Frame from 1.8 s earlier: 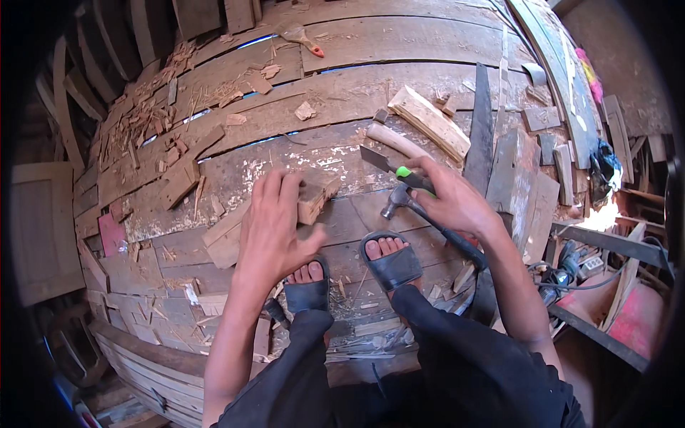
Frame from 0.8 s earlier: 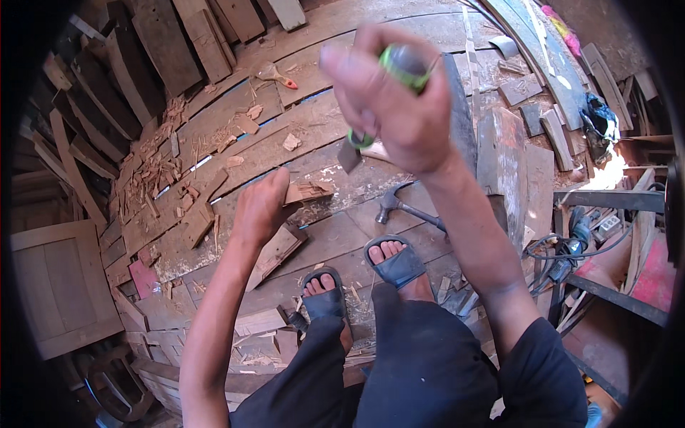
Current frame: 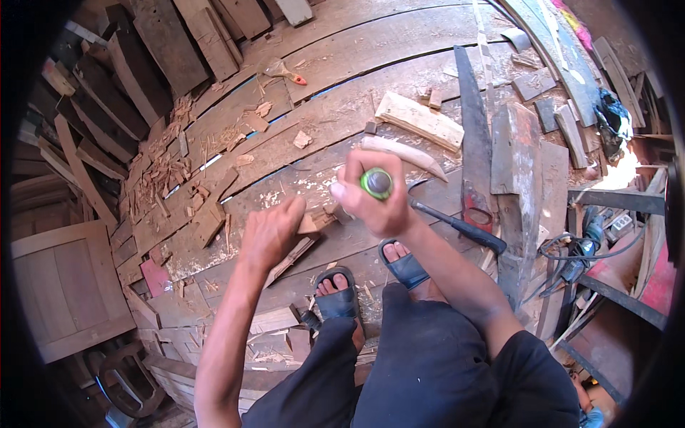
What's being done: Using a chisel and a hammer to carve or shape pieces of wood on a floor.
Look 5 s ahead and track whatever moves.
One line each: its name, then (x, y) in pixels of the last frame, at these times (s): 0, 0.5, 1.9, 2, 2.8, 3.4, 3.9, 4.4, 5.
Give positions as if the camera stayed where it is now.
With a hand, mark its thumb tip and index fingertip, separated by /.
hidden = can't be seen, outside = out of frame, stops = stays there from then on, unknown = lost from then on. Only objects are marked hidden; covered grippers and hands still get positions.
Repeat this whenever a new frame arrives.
green-handled chisel: (375, 184) (378, 198) (352, 193) (359, 186) (325, 223) (327, 217) (325, 218) (338, 198) (349, 192)
dark weathered wood block: (314, 221) (315, 236) (318, 229) (317, 229) (311, 248) (315, 250) (312, 248) (317, 240) (312, 236)
left hand: (296, 220)/(293, 213) (294, 247)/(295, 229) (299, 243)/(297, 225) (295, 244)/(296, 227) (295, 252)/(297, 237) (296, 254)/(296, 240) (296, 252)/(296, 237) (299, 258)/(298, 245) (295, 264)/(295, 248)
right hand: (341, 170)/(359, 186) (342, 202)/(368, 210) (321, 202)/(344, 207) (327, 199)/(352, 203) (310, 232)/(332, 226) (304, 227)/(332, 218) (304, 217)/(320, 214) (309, 211)/(338, 206) (314, 211)/(344, 207)

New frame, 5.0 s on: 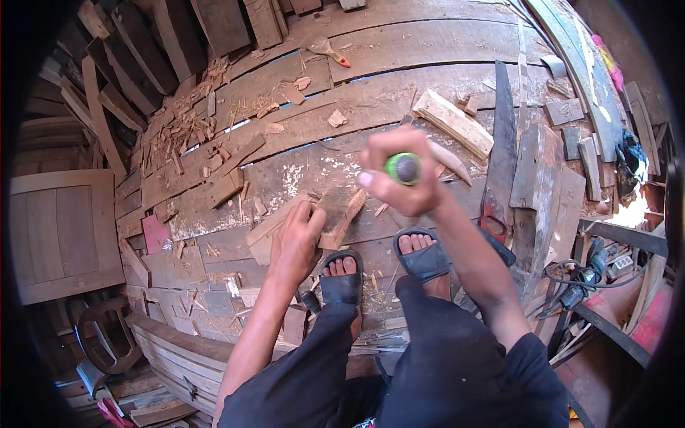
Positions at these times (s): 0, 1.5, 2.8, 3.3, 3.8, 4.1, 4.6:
green-handled chisel: (400, 169) (415, 175) (446, 178) (444, 179) (450, 172) (458, 176) (459, 180)
dark weathered wood block: (337, 215) (329, 218) (339, 217) (332, 216) (338, 221) (332, 229) (337, 228)
left hand: (314, 240)/(318, 224) (324, 247)/(307, 218) (317, 233)/(310, 217) (321, 240)/(315, 219) (327, 250)/(330, 223) (325, 265)/(328, 226) (331, 264)/(330, 225)
right hand: (363, 180)/(391, 183) (402, 182)/(422, 186) (455, 158)/(461, 176) (458, 168)/(460, 188) (476, 146)/(477, 156) (484, 171)/(496, 168) (470, 211)/(484, 197)

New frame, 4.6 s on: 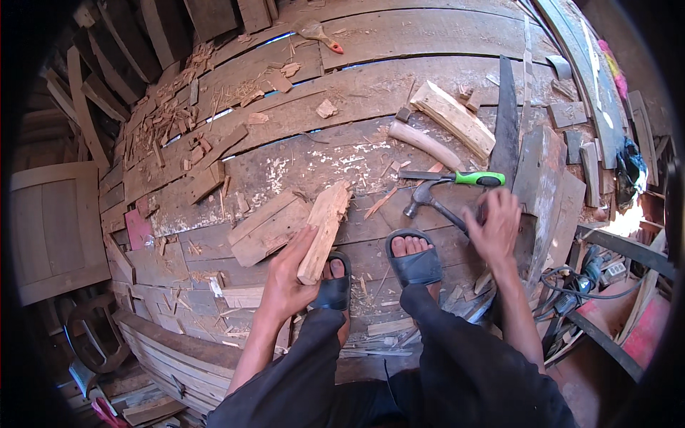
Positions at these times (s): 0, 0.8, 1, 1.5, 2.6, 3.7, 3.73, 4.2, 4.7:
claw hammer: (449, 215) (450, 205) (443, 174) (439, 163) (420, 187) (428, 209) (427, 209) (424, 211) (417, 202)
dark weathered wood block: (324, 230) (334, 200) (335, 198) (328, 204) (330, 224) (305, 193) (307, 196) (336, 210) (329, 215)
left hand: (317, 269)/(316, 227) (335, 211)/(323, 193) (334, 207)/(325, 188) (326, 207)/(315, 184) (329, 233)/(317, 223) (263, 206)/(254, 201) (267, 208)/(257, 203) (329, 248)/(300, 222) (332, 256)/(287, 211)
right hand: (468, 213)/(484, 198) (449, 227)/(450, 223) (437, 206)/(441, 198) (432, 190)/(439, 190) (416, 218)/(425, 217) (419, 239)/(430, 227) (418, 240)/(428, 228) (423, 235)/(430, 221) (438, 222)/(450, 209)

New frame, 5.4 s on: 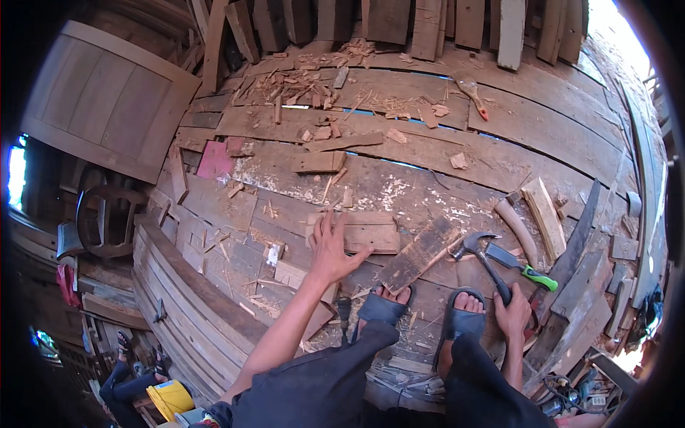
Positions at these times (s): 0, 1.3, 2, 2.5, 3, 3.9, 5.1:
wood block with white paint flecks: (319, 163) (319, 163) (326, 163) (367, 218) (403, 261) (430, 288) (430, 288)
wide grooved wood board: (359, 232) (353, 246) stops
narrow pale wood offcut: (293, 276) (293, 276) (293, 276) (293, 276) (293, 276) (293, 276) (306, 296)
left hand: (372, 253)/(345, 217) (360, 235)/(344, 229) (320, 180)/(314, 158) (352, 204)/(380, 208) (396, 279)/(407, 256) (325, 263)/(323, 243) (302, 310)/(288, 294)

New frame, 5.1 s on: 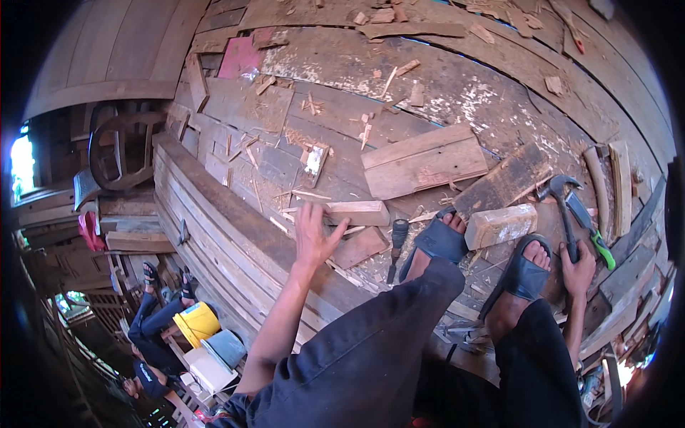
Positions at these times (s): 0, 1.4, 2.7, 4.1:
claw hammer: (565, 219) (574, 238) stops
wood block with white paint flecks: (501, 226) (493, 225) (600, 188) (600, 188)
small flat reddish wood piece: (359, 247) (429, 211) (509, 239) (529, 212)
left hand: (347, 230)/(332, 210) (400, 217)/(455, 203) (504, 253)/(515, 232) (511, 227)/(528, 202)
right hand: (565, 244)/(575, 254) (510, 250)/(520, 214) (545, 211)/(560, 173) (565, 217)/(593, 188)

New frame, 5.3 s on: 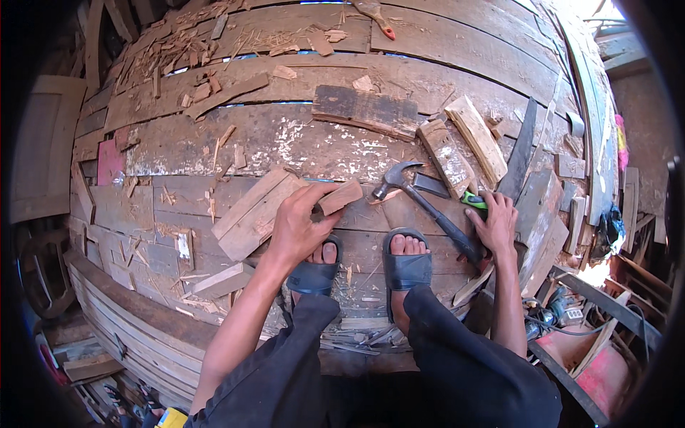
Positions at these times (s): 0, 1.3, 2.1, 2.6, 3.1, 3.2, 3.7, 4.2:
green-handled chisel: (462, 196) (406, 218) (356, 205) (351, 216) (356, 195) (362, 205) (350, 219) (367, 208)
small flat reddish wood piece: (340, 197) (354, 196) (352, 197) (357, 201) (358, 207) (359, 205) (352, 198) (314, 218)
left hand: (338, 212)/(335, 184) (346, 212)/(344, 187) (349, 213)/(346, 186) (350, 219)/(348, 189) (352, 228)/(356, 199) (351, 225)/(356, 194) (352, 215)/(350, 189) (333, 236)/(340, 176)
right hand: (474, 208)/(484, 192) (636, 208)/(589, 212) (367, 151)/(404, 159) (384, 154)/(422, 162) (333, 101)/(365, 135) (362, 108)/(390, 145) (349, 168)/(386, 175) (328, 170)/(359, 176)

